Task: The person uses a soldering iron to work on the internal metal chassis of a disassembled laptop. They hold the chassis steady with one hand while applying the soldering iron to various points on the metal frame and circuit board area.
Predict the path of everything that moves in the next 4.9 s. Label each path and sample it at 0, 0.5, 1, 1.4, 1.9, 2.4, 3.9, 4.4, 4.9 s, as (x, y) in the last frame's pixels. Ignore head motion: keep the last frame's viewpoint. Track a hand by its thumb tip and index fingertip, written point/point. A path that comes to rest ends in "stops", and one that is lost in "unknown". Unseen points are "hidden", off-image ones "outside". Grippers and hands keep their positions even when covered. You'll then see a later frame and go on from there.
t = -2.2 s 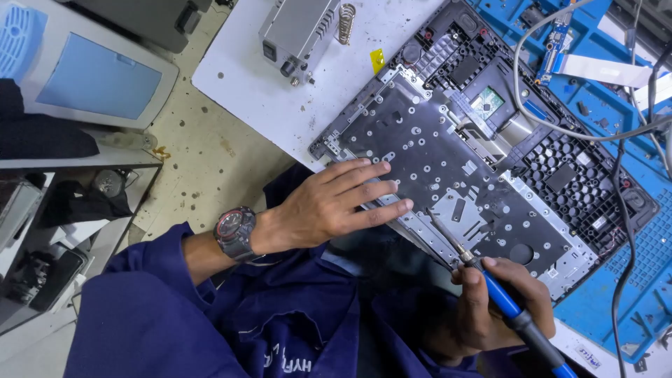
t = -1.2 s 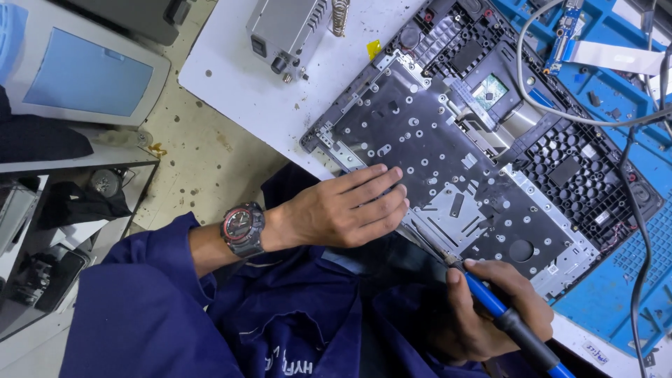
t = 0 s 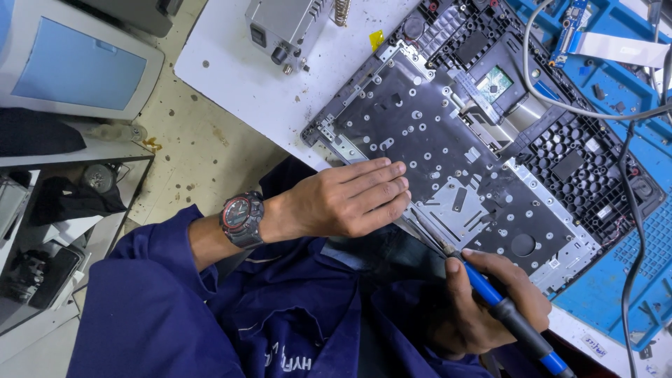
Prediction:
left hand: (405, 194)/(406, 195) (407, 194)/(406, 195) (402, 203)/(395, 206) stops

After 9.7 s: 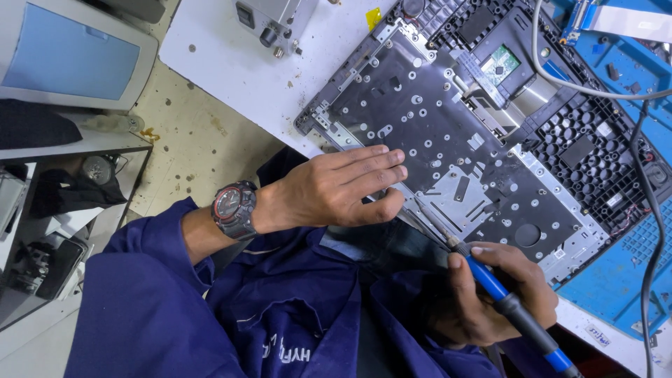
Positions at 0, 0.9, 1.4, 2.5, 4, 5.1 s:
blue and black soldering iron: (496, 290) (521, 298) (524, 300) (526, 295) outside outside
left hand: (400, 189)/(394, 196) (400, 183)/(414, 199) (403, 191)/(418, 197) (400, 191)/(407, 198) (399, 230)/(424, 215) (401, 231)/(419, 213)
right hand: (455, 252)/(481, 253) (487, 260)/(513, 263) (488, 258)/(516, 265) (493, 252)/(524, 258) outside outside

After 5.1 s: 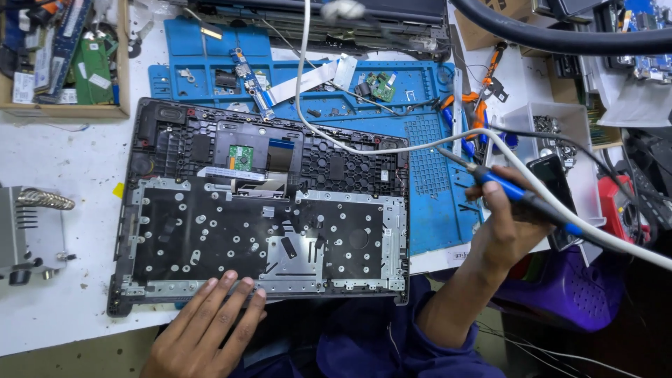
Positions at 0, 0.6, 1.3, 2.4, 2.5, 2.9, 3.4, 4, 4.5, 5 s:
blue and black soldering iron: (514, 192) (521, 209) (503, 200) (504, 207) (503, 205) (499, 203) (497, 208) (496, 209) (496, 208) (495, 204)
left hand: (267, 315)/(265, 293) (259, 310)/(258, 287) (257, 310)/(257, 287) (261, 303)/(257, 283) (261, 304)/(256, 284) (261, 304)/(257, 281) (260, 307)/(258, 282) (260, 302)/(258, 282) stops
right hand: (489, 178)/(496, 167) (513, 197)/(510, 196) (489, 186)/(492, 185) (492, 197)/(490, 199) (489, 195)/(490, 196) (483, 193)/(483, 192) (480, 199)/(479, 201) (479, 200)/(480, 203) (478, 198)/(481, 201) (476, 194)/(476, 199)

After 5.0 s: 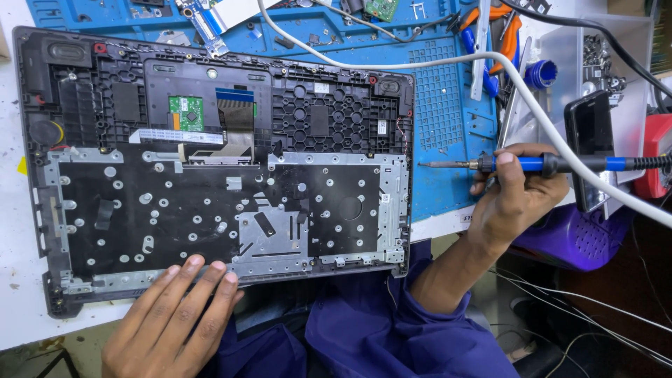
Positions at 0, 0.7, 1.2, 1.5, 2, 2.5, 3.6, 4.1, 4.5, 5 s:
blue and black soldering iron: (529, 164) (529, 171) (526, 170) (528, 170) (520, 197) (429, 266) (340, 308) (334, 312) stops
left hand: (239, 293)/(234, 274) (240, 291)/(235, 275) (240, 291)/(235, 274) (239, 293)/(234, 274) (232, 298)/(226, 280) (222, 298)/(205, 284) (187, 296)/(199, 296) (185, 297)/(197, 297) (184, 299)/(195, 301) (183, 303)/(193, 308)
right hand: (506, 151)/(503, 157) (505, 159)/(507, 162) (500, 156)/(509, 157) (505, 157)/(507, 159) (513, 200)/(505, 186) (401, 276)/(409, 245) (300, 294)/(313, 279) (292, 297)/(306, 285) (297, 295)/(312, 284) (294, 299)/(305, 288)

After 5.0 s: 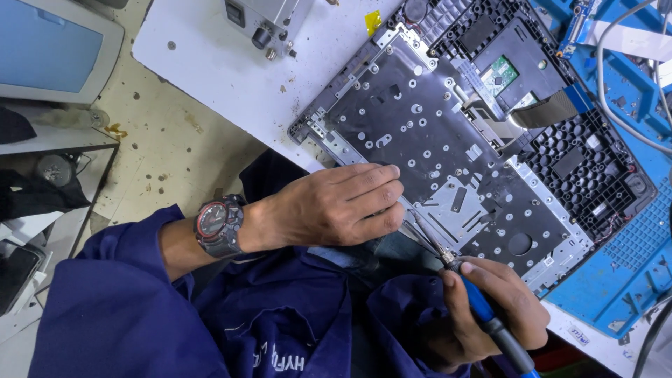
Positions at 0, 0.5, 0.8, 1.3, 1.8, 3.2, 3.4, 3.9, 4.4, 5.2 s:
blue and black soldering iron: (481, 307) (476, 307) (482, 308) (483, 305) (484, 305) (518, 327) (642, 375) outside (662, 332) outside
left hand: (398, 201)/(392, 209) (390, 206)/(382, 211) (388, 205)/(384, 211) (392, 206)/(387, 213) (392, 206)/(387, 212) (389, 204)/(384, 216) (390, 217)/(387, 219) (377, 200)/(382, 213) stops
right hand: (446, 268)/(468, 268) (441, 270)/(462, 272) (451, 268)/(471, 271) (452, 268)/(471, 267) (450, 267)/(469, 268) (494, 291)/(516, 291) (616, 329)/(657, 336) outside (670, 291)/outside outside

